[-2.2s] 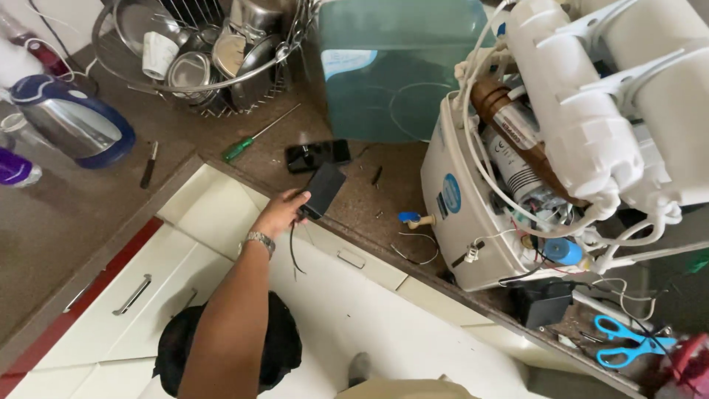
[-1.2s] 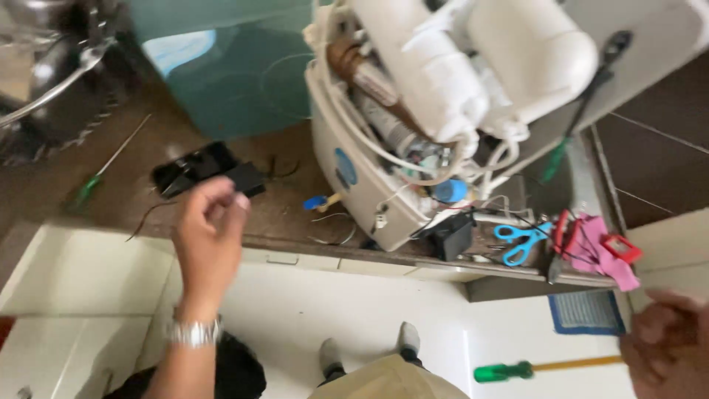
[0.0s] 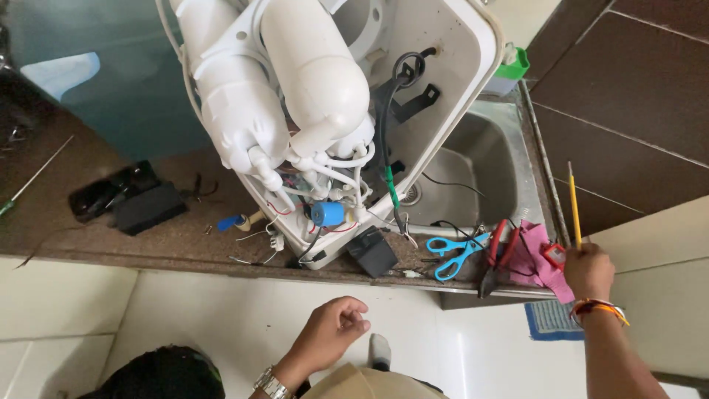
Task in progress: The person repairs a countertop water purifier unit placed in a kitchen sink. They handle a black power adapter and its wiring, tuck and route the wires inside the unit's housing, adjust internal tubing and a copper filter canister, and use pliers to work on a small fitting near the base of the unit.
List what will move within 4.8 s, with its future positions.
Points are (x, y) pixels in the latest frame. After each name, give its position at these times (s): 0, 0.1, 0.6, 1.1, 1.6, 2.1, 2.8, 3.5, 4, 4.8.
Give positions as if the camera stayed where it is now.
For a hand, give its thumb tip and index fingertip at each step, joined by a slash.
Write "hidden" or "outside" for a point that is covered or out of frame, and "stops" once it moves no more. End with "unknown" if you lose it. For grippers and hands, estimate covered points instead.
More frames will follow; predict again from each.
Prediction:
black power adapter with green-taped cable: (373, 253) (373, 253) (375, 252) (377, 281) (370, 306) (356, 304) (481, 274) (608, 197) (470, 206) (428, 198)
yellow screwdriver with green handle: (576, 222) (563, 224) (545, 228) (542, 243) stops
black metal mounting bracket: (417, 104) (417, 104) (417, 104) (417, 104) (417, 104) (417, 104) (429, 91) (369, 239) (360, 226) (355, 221)
left hand: (369, 329)/(366, 316) (364, 320)/(360, 309) (389, 277)/(367, 252) (374, 289)/(369, 270) (357, 291)/(362, 270) (346, 287)/(355, 264) (422, 203)/(407, 114) (376, 255)/(348, 228) (353, 262)/(324, 224) (346, 257)/(310, 215)
right hand: (565, 245)/(572, 251) (558, 241)/(566, 249) (540, 242)/(565, 243) (473, 275)/(479, 260) (431, 273)/(429, 253) (443, 302)/(458, 247) (511, 281)/(532, 215) (609, 223)/(705, 166) (473, 250)/(541, 280) (441, 222)/(469, 226)

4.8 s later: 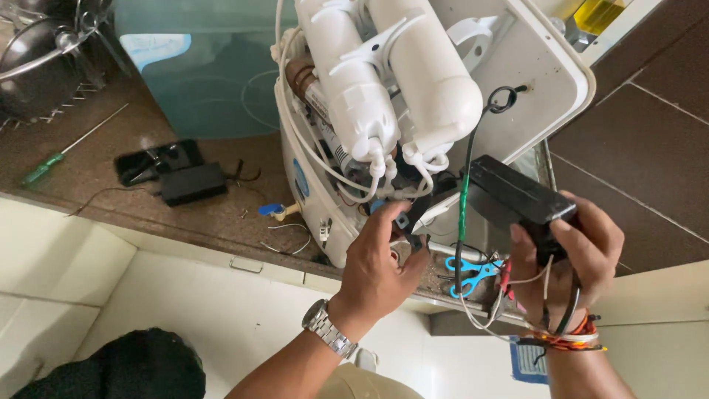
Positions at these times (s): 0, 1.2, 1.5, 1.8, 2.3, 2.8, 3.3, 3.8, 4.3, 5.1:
black power adapter with green-taped cable: (518, 203) (483, 152) (493, 122) (495, 129) (515, 128) (531, 126) (537, 120) (518, 120) (506, 136) (487, 142)
black metal mounting bracket: (414, 224) (426, 212) (450, 205) (469, 191) hidden hidden hidden hidden (453, 180) (439, 205)
left hand: (425, 246)/(406, 204) (433, 232)/(424, 184) (461, 216)/(451, 167) (480, 203)/(473, 153) (494, 163)/(483, 114) (514, 162)/(520, 109) (524, 154)/(522, 97) (492, 164)/(502, 111) (485, 184)/(481, 152) (455, 213)/(459, 169)
right hand: (524, 225)/(560, 226) (467, 150)/(498, 133) (466, 138)/(516, 115) (488, 169)/(522, 134) (517, 156)/(604, 122) (565, 156)/(595, 71) (532, 131)/(582, 74) (511, 138)/(531, 91) (491, 180)/(541, 137) (481, 168)/(501, 136)

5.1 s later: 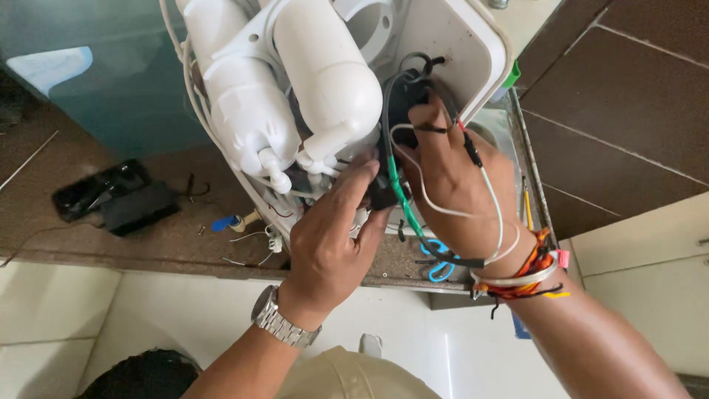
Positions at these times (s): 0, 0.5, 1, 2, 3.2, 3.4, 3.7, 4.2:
black power adapter with green-taped cable: (403, 122) (402, 129) (407, 120) (412, 119) (408, 120) (413, 128) (411, 118) (417, 115)
black metal mounting bracket: (382, 193) (380, 162) (384, 160) hidden hidden hidden hidden hidden
left hand: (383, 208)/(370, 162) (420, 222)/(372, 171) (429, 211)/(372, 167) (410, 174)/(414, 182) (420, 162)/(412, 153) (434, 188)/(398, 169) (423, 175)/(422, 138) (431, 152)/(411, 132)
right hand: (405, 153)/(417, 112) (417, 129)/(409, 110) (410, 164)/(404, 110) (480, 145)/(436, 119) (493, 164)/(466, 130) (494, 157)/(472, 134) (495, 149)/(473, 131) (496, 151)/(478, 136)

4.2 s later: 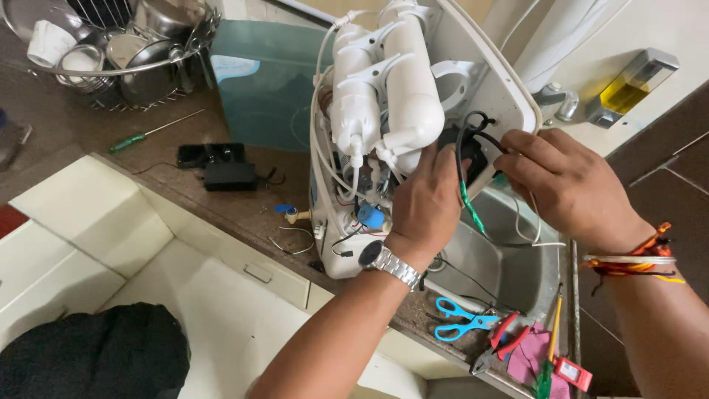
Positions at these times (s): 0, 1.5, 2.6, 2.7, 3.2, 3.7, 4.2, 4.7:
black power adapter with green-taped cable: (465, 153) (483, 170) (463, 182) stops
small metal screw: hidden (264, 178) (260, 204) (261, 204) (298, 214) (400, 241) (406, 238) (616, 208)
left hand: (465, 165)/(455, 147) (467, 175)/(472, 126) (261, 208)/(263, 203) (258, 211)/(263, 204) (313, 275)/(318, 272) (384, 276)/(393, 275) (396, 270)/(399, 255) (453, 229)/(449, 227)
right hand: (512, 179)/(500, 159) (446, 303)/(455, 291) (426, 364)/(438, 352) (422, 365)/(434, 354) (329, 325)/(348, 304) (398, 288)/(411, 270) (419, 292)/(409, 282) (624, 253)/(615, 250)

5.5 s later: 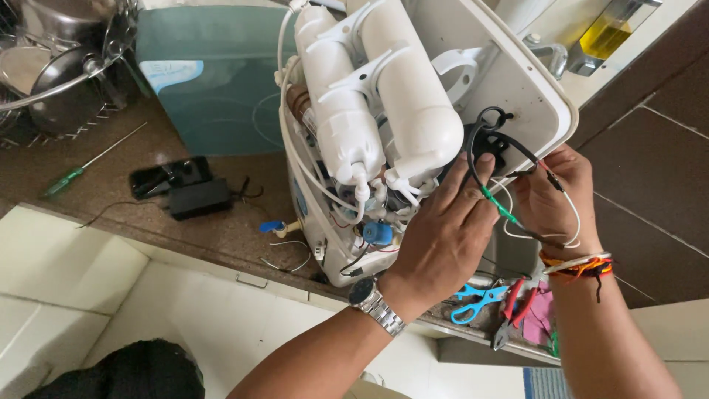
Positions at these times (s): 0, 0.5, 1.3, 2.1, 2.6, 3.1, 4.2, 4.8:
black power adapter with green-taped cable: (479, 153) (479, 153) (482, 158) (485, 147) (478, 139) (476, 139) (468, 141) (475, 141)
left hand: (490, 217)/(483, 211) (488, 218)/(483, 210) (489, 207)/(488, 198) (509, 171)/(512, 152) (508, 171)/(508, 156) (510, 169)/(517, 160) (509, 167)/(514, 151) (509, 164)/(511, 151)
right hand: (527, 152)/(515, 134) (522, 155)/(511, 142) (510, 171)/(513, 160) (510, 178)/(510, 155) (509, 178)/(510, 148) (509, 179)/(510, 151) (507, 181)/(510, 147) (532, 181)/(515, 152)

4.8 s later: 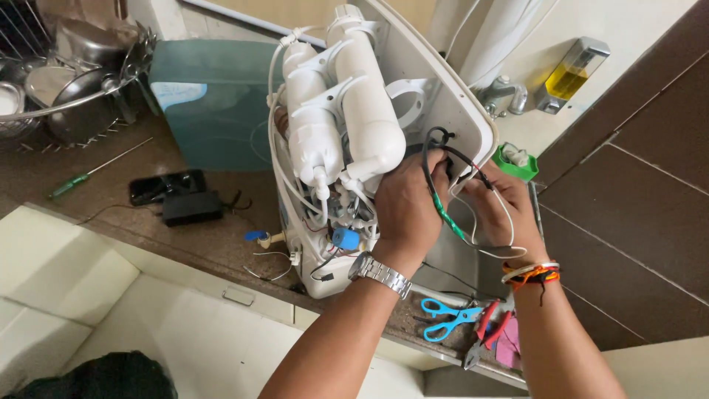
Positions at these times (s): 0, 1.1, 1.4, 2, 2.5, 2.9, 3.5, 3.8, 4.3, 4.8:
left hand: (441, 166)/(443, 155) (456, 180)/(454, 163) (456, 181)/(458, 163) (450, 172)/(450, 157) stops
right hand: (468, 187)/(455, 161) (471, 166)/(468, 164) (472, 167)/(466, 164) (481, 181)/(471, 162) (471, 178)/(469, 172) (473, 177)/(465, 170) (477, 176)/(474, 165) (477, 177)/(471, 164) (473, 176)/(464, 167) (474, 176)/(470, 164)

